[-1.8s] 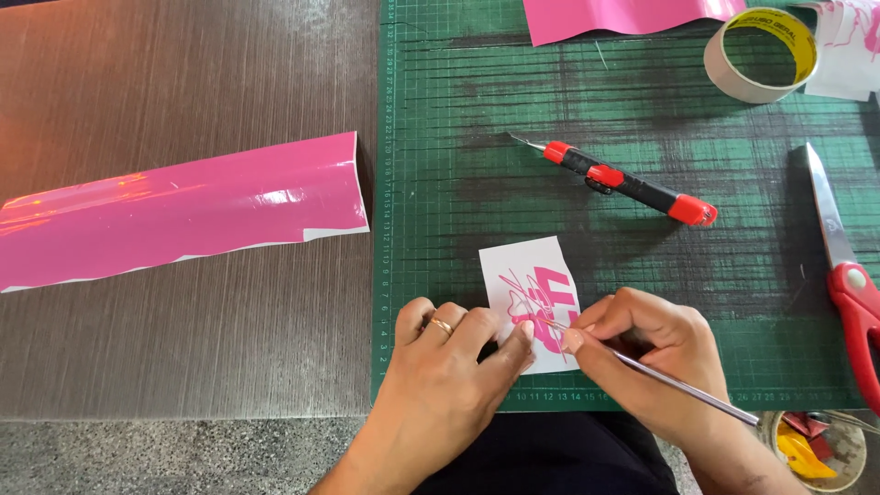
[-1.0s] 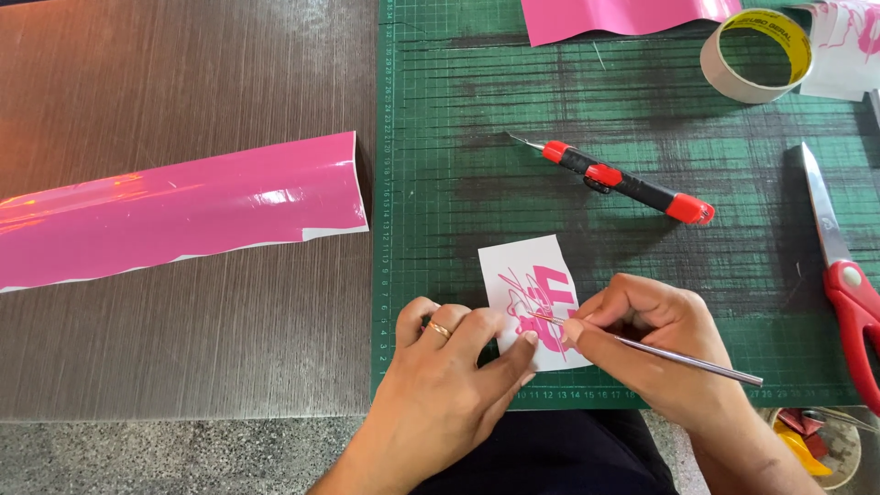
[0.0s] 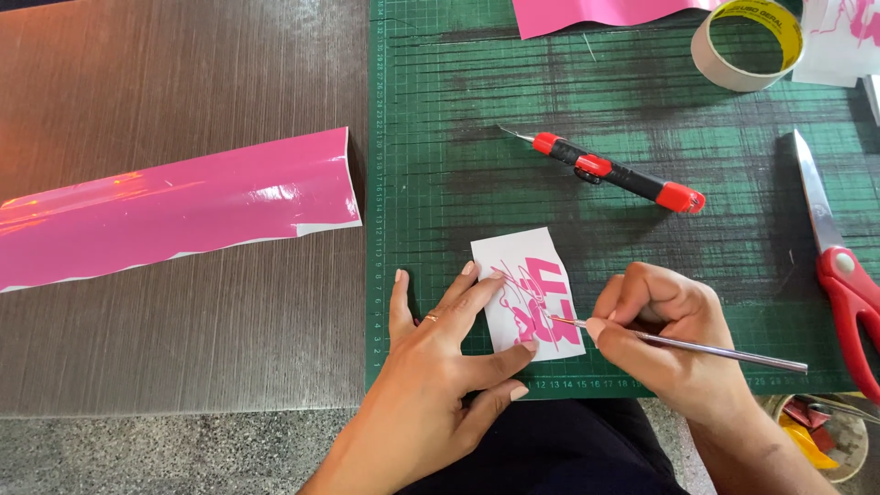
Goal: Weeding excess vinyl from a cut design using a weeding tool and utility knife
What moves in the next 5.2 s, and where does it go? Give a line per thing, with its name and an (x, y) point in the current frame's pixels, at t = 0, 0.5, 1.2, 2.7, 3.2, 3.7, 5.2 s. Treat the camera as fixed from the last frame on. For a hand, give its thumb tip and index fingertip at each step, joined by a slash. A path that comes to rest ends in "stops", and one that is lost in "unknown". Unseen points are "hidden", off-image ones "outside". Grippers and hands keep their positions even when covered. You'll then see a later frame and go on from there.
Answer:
metal weeding tool: (683, 345) (678, 349) (685, 350) hidden hidden hidden (621, 419)
left hand: (519, 387)/(534, 364) (523, 404)/(539, 372) (526, 411)/(536, 388) (471, 341)/(504, 317) (511, 354)/(508, 317) (508, 349)/(498, 319) (496, 352)/(470, 313)

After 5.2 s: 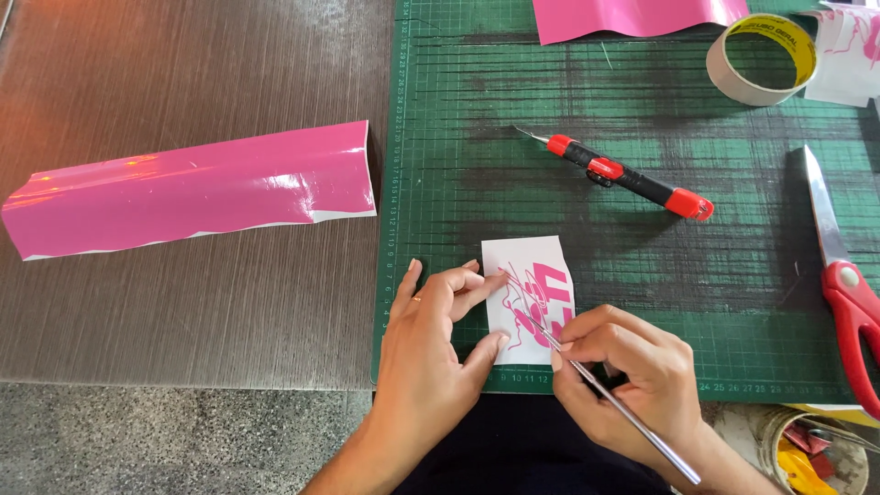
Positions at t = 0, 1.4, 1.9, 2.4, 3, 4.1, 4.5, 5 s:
metal weeding tool: (620, 406) (615, 396) (631, 415) (610, 413) (625, 409) (631, 410) (648, 420) (695, 395)
left hand: (500, 336)/(477, 296) (511, 328)/(483, 304) (510, 330)/(481, 306) (512, 330)/(484, 289) (510, 329)/(482, 286) (511, 328)/(518, 316) (511, 328)/(518, 311) (513, 329)/(519, 301)
right hand: (554, 351)/(576, 364) (550, 348)/(577, 366) (559, 354)/(592, 375) (555, 356)/(585, 382) (559, 357)/(596, 379) (568, 363)/(602, 382) (581, 373)/(623, 392) (600, 365)/(639, 372)

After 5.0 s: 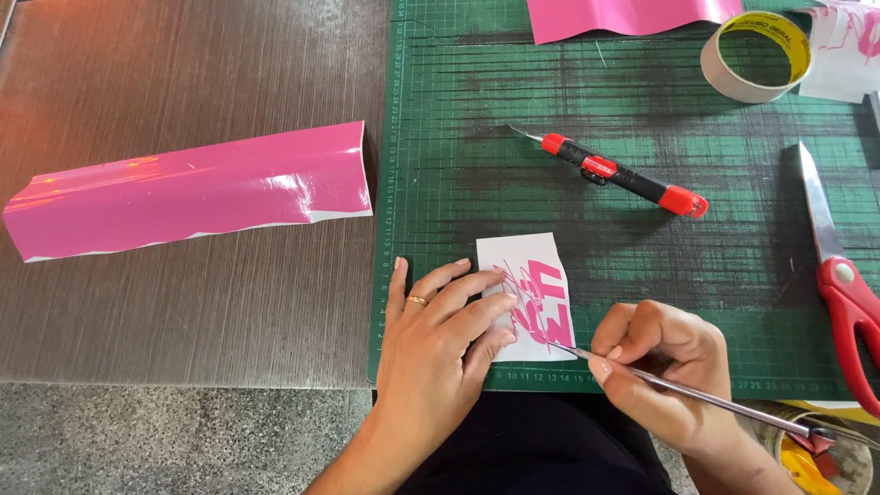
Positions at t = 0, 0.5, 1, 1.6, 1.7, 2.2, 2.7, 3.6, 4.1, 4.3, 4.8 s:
metal weeding tool: (687, 392) (633, 395) (640, 401) (634, 406) (647, 407) (708, 351) (684, 436) (720, 475) (692, 458) (680, 451) (651, 433)
small pink vinyl sliver: hidden hidden hidden hidden hidden (526, 399) (586, 430) (596, 463) hidden hidden hidden
small pink vinyl loop scrap: hidden hidden hidden hidden hidden (425, 326) (425, 326) (425, 326) (425, 326) (430, 335) (549, 374)
left hand: (508, 327)/(512, 300) (511, 331)/(507, 294) (531, 336)/(517, 314) (524, 324)/(519, 335) (509, 334)/(511, 341) (489, 443)/(525, 403) outside/(580, 450) outside/(580, 445) (417, 354)/(419, 308) (420, 328)/(424, 295) (498, 399)/(473, 336)
right hand: (594, 363)/(631, 369) (562, 349)/(595, 367) (569, 358)/(600, 374) (566, 358)/(599, 376) (571, 355)/(603, 371) (696, 346)/(655, 321) (588, 444)/(646, 454) (620, 457)/outside (805, 382)/(787, 387) (806, 395)/(800, 394) (546, 433)/(641, 457)

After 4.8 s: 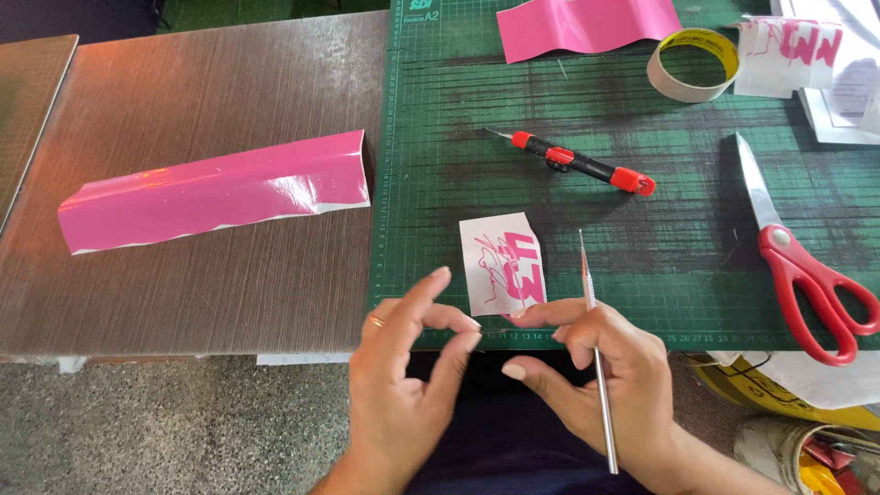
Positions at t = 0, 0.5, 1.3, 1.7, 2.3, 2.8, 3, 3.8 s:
white backing with pink 43 decal: (502, 264) (502, 264) (502, 264) (502, 264) (502, 264) (522, 254) (654, 185) (782, 47)
metal weeding tool: (597, 352) outside outside outside (752, 290) (613, 271) (797, 250) hidden
left hand: (469, 331)/(446, 276) (541, 360)/(530, 296) (590, 413)/(597, 392) (530, 365)/(545, 350) (437, 282)/(447, 255) (469, 294)/(486, 269) (464, 305)/(477, 283) (230, 251)/(225, 214)
right hand: (511, 361)/(589, 372) (778, 384)/(874, 451) outside unknown

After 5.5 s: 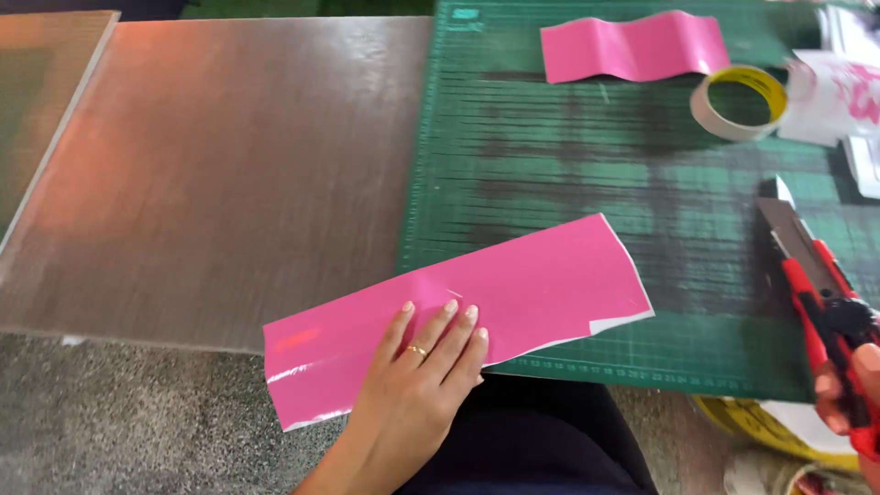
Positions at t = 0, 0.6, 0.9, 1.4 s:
metal weeding tool: hidden (866, 424) (791, 397) (666, 353)
red and black utility knife: (825, 313) (771, 338) (699, 325) (598, 276)
left hand: (472, 370)/(481, 334) (534, 339)/(519, 301) (544, 328)/(539, 284) (537, 323)/(545, 275)
right hand: (866, 360)/(846, 330) (794, 387)/(821, 389) (715, 385)/(770, 415) (621, 337)/(654, 370)

